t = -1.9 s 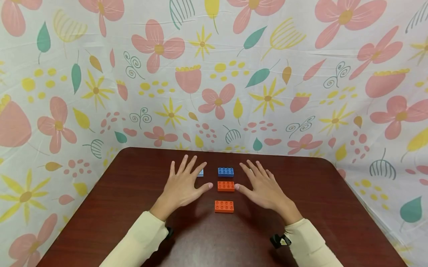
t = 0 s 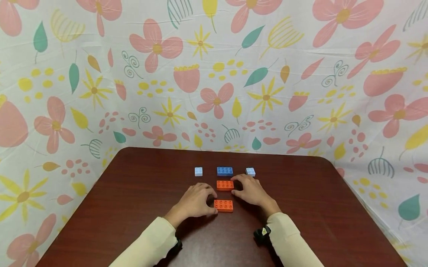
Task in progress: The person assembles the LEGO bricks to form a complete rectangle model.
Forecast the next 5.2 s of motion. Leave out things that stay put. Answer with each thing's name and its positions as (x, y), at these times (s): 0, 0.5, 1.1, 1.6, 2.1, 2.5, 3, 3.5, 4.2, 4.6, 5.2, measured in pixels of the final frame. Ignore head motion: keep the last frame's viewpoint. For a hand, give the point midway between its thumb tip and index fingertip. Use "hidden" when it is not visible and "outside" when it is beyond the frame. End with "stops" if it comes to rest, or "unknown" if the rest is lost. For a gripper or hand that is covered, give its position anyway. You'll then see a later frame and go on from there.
orange 2x4 LEGO brick: (223, 205) (223, 205) (219, 203) (215, 197) (216, 195) (215, 196) (214, 201) stops
orange 2x4 LEGO brick: (225, 185) (225, 185) (228, 186) (237, 189) (236, 194) (233, 196) (233, 202) stops
left hand: (224, 205) (223, 206) (219, 202) (215, 198) (216, 196) (215, 197) (215, 202) stops
right hand: (239, 186) (238, 186) (242, 186) (251, 190) (249, 195) (246, 197) (246, 201) (246, 203) (246, 204) (246, 197) (238, 173)

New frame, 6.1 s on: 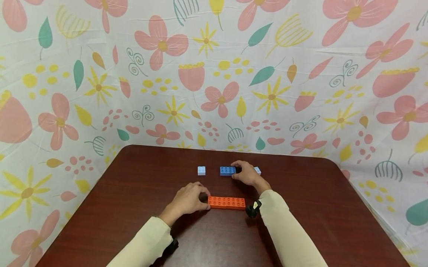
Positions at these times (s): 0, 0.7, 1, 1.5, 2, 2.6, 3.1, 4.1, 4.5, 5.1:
blue 2x4 LEGO brick: (228, 171) (228, 171) (229, 173) (228, 176) (230, 187) (228, 197) stops
left hand: (218, 203) (218, 203) (218, 203) (218, 203) (218, 203) (217, 203) (224, 199) (228, 199) stops
right hand: (238, 171) (239, 171) (240, 173) (239, 177) (242, 189) (240, 199) stops

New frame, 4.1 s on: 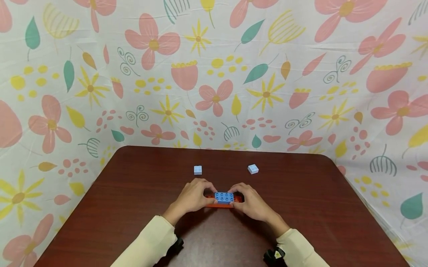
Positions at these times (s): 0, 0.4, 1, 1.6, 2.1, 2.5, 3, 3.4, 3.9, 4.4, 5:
light blue 2x2 LEGO brick: (253, 169) (253, 169) (253, 169) (253, 169) (253, 169) (253, 169) (253, 169) (252, 169) (253, 169) (253, 169) (245, 182)
right hand: (236, 199) (235, 199) (235, 200) (235, 199) (236, 197) (249, 180) (262, 166) (262, 168) (262, 169) (262, 170) (253, 184)

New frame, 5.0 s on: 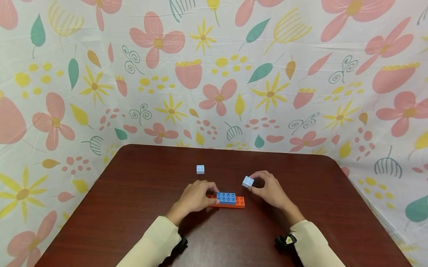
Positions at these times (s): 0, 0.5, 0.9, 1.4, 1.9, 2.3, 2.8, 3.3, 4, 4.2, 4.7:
light blue 2x2 LEGO brick: (248, 182) (243, 195) (241, 198) stops
left hand: (226, 199) (226, 198) (226, 198) (226, 199) (227, 199) (226, 198) (219, 187) (209, 169) stops
right hand: (256, 184) (250, 197) (248, 200) stops

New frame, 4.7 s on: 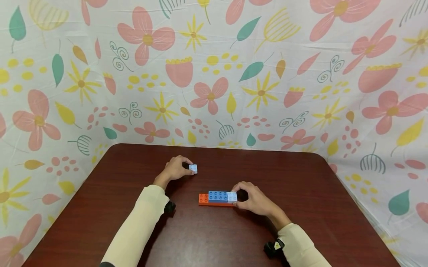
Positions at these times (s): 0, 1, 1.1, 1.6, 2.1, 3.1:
light blue 2x2 LEGO brick: (193, 168) (201, 189) (202, 192) (204, 195) stops
left hand: (201, 169) (209, 191) (210, 192) (212, 197) stops

